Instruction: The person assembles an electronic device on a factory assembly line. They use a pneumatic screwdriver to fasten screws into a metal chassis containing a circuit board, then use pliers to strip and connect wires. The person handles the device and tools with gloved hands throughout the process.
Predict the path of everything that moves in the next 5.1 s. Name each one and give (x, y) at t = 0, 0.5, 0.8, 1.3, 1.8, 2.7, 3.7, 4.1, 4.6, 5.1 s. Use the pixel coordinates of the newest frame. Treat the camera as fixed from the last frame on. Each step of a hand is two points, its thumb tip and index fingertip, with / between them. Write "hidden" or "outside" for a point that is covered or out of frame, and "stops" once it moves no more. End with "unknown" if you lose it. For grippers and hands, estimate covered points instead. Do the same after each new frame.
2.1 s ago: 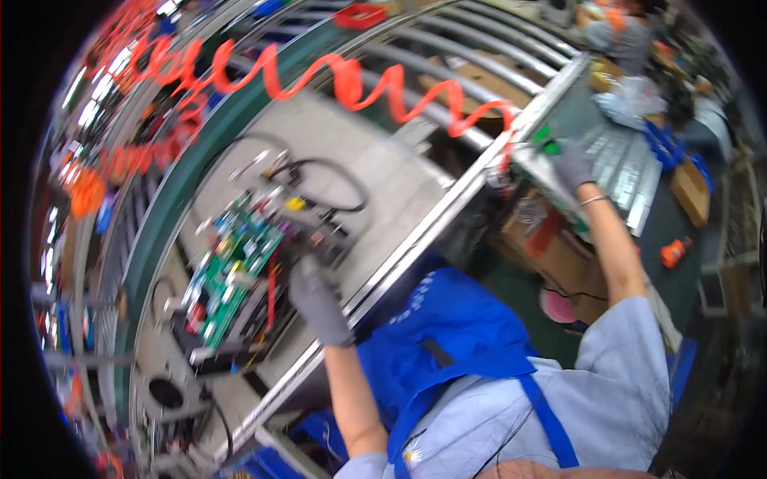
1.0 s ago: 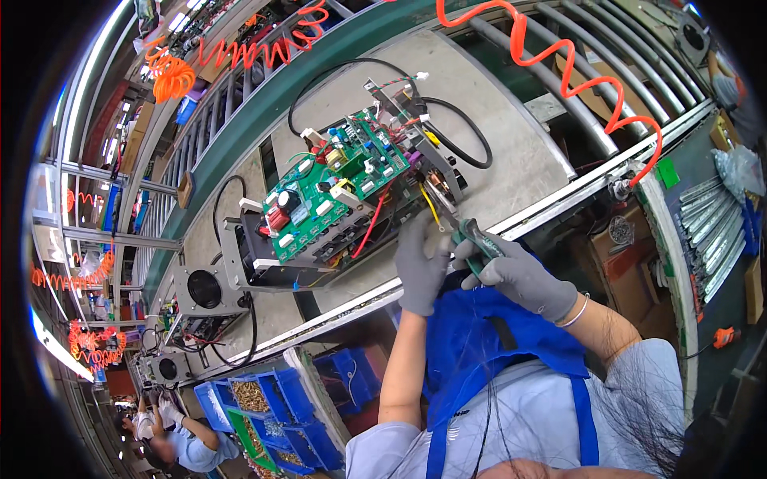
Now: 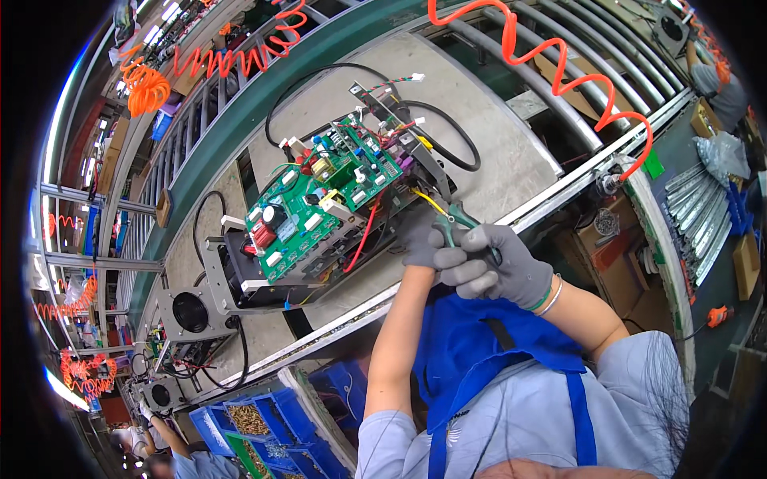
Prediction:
green-handled pliers: (458, 228) (446, 227) (438, 222) (464, 235) (456, 224) (470, 213) (456, 192) (453, 198) (465, 208) (442, 190)
left hand: (461, 219)/(450, 208) (458, 212)/(444, 201) (458, 213)/(444, 201) (446, 221)/(430, 210) (417, 208)/(408, 189) (425, 182)/(411, 188) (388, 150)/(380, 133) (388, 145)/(385, 131) (387, 151)/(382, 141) (387, 149)/(378, 140)
right hand: (473, 237)/(442, 238) (475, 265)/(440, 257) (466, 265)/(433, 255) (486, 280)/(456, 265) (476, 250)/(472, 209) (470, 233)/(464, 200) (472, 223)/(474, 206) (468, 226)/(471, 198) (478, 235)/(479, 212) (467, 216)/(472, 195)

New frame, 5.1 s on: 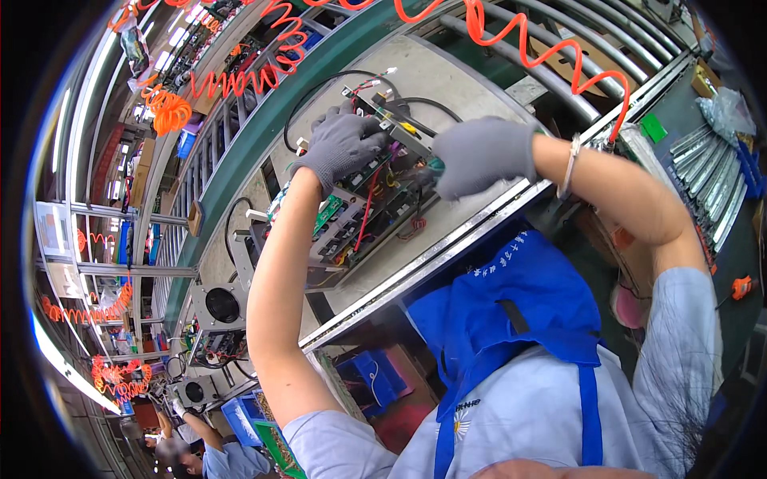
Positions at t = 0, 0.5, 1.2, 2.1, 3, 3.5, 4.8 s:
green-handled pliers: (431, 169) (422, 157) (431, 182) (439, 214) (423, 198) stops
metal chassis with green circuit board: (338, 201) (338, 198) (333, 201) (337, 208) (344, 193) (347, 188) (344, 196)
left hand: (384, 141)/(378, 135) (383, 140)/(363, 131) (374, 145)/(363, 126) (377, 142)/(364, 128) (406, 133)/(383, 118) (405, 114)/(389, 110) (406, 137)/(408, 118)
right hand: (455, 189)/(462, 171) (448, 176)/(459, 157) (444, 208)/(459, 177) (452, 218)/(440, 233) (447, 201)/(403, 207) (449, 197)/(408, 203) (445, 194)/(405, 197)

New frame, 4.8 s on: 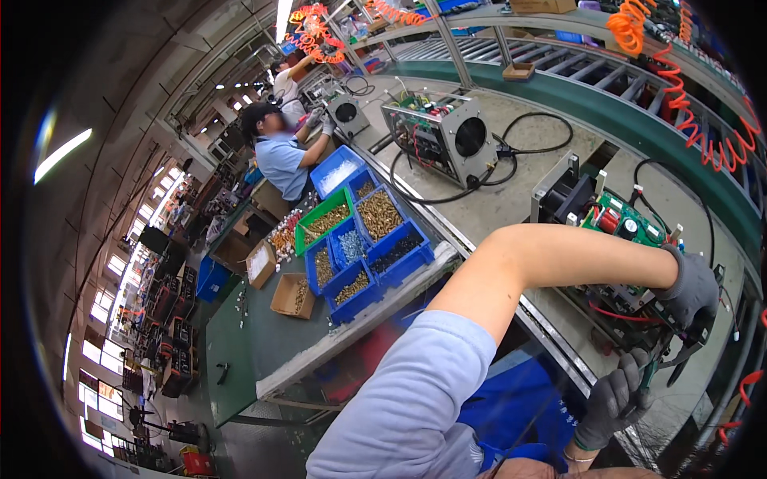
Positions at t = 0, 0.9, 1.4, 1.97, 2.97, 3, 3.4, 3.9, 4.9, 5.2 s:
green-handled pliers: (648, 369) (651, 366) (646, 363) (627, 367) (642, 381) (642, 380) (629, 374) (627, 376) (656, 372) (667, 374)
metal chassis with green circuit board: (621, 261) (619, 257) (615, 264) (623, 268) (621, 268) (620, 266) (617, 263) (623, 257) (623, 281) (628, 283)
left hand: (683, 327)/(695, 322) (688, 321)/(697, 309) (688, 317)/(694, 303) (690, 308)/(694, 300) (693, 316)/(700, 311) (693, 315)/(701, 310) (691, 313)/(696, 302) (689, 332)/(695, 309) (704, 317)/(712, 312) (710, 320)/(715, 313)
right hand: (647, 388)/(645, 352) (651, 385)/(648, 350) (635, 396)/(626, 348) (597, 397)/(612, 350) (627, 421)/(626, 364) (627, 419)/(626, 363) (611, 415)/(618, 359) (612, 399)/(627, 358) (630, 398)/(636, 357) (641, 403)/(650, 358)

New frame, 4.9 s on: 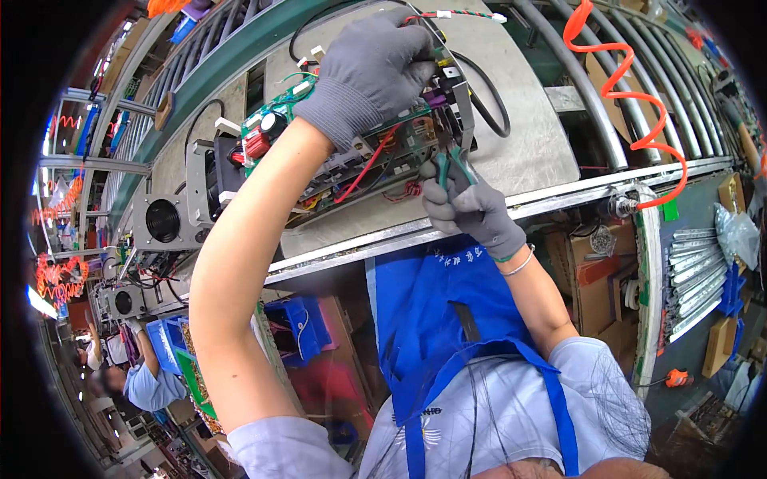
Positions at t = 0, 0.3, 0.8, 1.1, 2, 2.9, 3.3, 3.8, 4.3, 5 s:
green-handled pliers: (452, 162) (461, 150) (471, 182) (472, 158) (453, 159) (608, 241) (675, 295) hidden hidden hidden
metal chassis with green circuit board: (333, 150) (340, 144) (365, 115) (348, 122) (340, 122) (352, 129) (352, 129) (342, 125) (398, 105) (399, 114)
left hand: (424, 67)/(425, 53) (436, 61)/(433, 49) (481, 65)/(474, 56) (470, 65)/(462, 55) (471, 76)/(456, 56) (345, 284)/(331, 272) (359, 281)/(351, 271) (303, 208)/(277, 193) (302, 175)/(284, 150) (324, 146)/(320, 158)
right hand: (466, 204)/(424, 173) (479, 197)/(433, 159) (500, 185)/(464, 142) (513, 165)/(464, 147) (489, 162)/(456, 160) (693, 183)/(711, 179) (546, 105)/(530, 83) (473, 52)/(471, 45) (529, 37)/(530, 39) (515, 31)/(502, 25)

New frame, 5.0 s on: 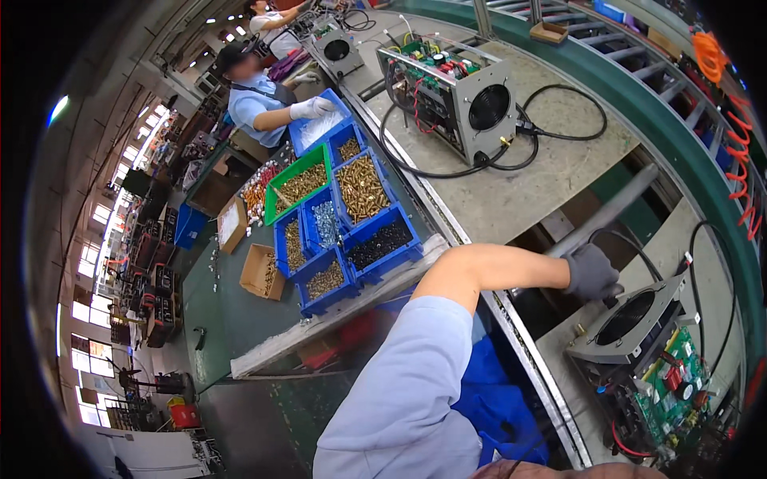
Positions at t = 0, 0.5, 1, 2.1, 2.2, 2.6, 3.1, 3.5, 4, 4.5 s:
metal chassis with green circuit board: (653, 371) (650, 356) (640, 341) (647, 360) (650, 363) (644, 318) (656, 335) (639, 317) (639, 314) (633, 309)
left hand: (616, 290)/(600, 282) (605, 280)/(603, 263) (604, 277)/(611, 265) (670, 289)/(666, 213) (675, 296)/(672, 220) (633, 196)/(617, 166) (629, 222)/(620, 172) (641, 403)/(691, 393) (653, 407)/(686, 382) (654, 398)/(686, 374)
right hand: (703, 447)/(709, 433) (697, 441)/(690, 446) unknown

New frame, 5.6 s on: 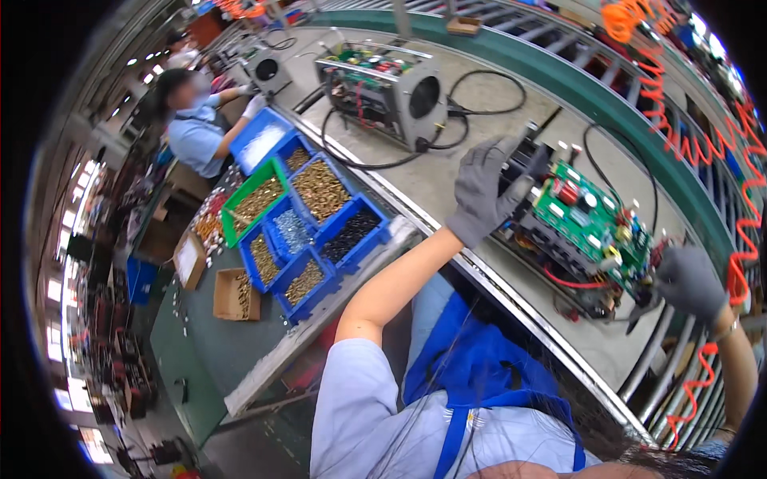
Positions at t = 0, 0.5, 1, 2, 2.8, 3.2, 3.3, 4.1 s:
metal chassis with green circuit board: (578, 230) (576, 225) (576, 235) (569, 219) (557, 220) (554, 222) (556, 219) (558, 214)
left hand: (540, 195)/(520, 148) (500, 181)/(502, 160) (485, 199)/(484, 188) (500, 132)/(500, 112) (619, 275)/(636, 244) (620, 281)/(633, 246) (619, 280)/(633, 246) (621, 274)/(624, 235)
right hand: (664, 281)/(670, 281) (663, 272)/(663, 275) (668, 276)/(668, 277) (651, 243)/(649, 241) (655, 246)/(652, 255) (655, 247)/(647, 258) (647, 257)/(644, 260) (640, 234)/(639, 242)

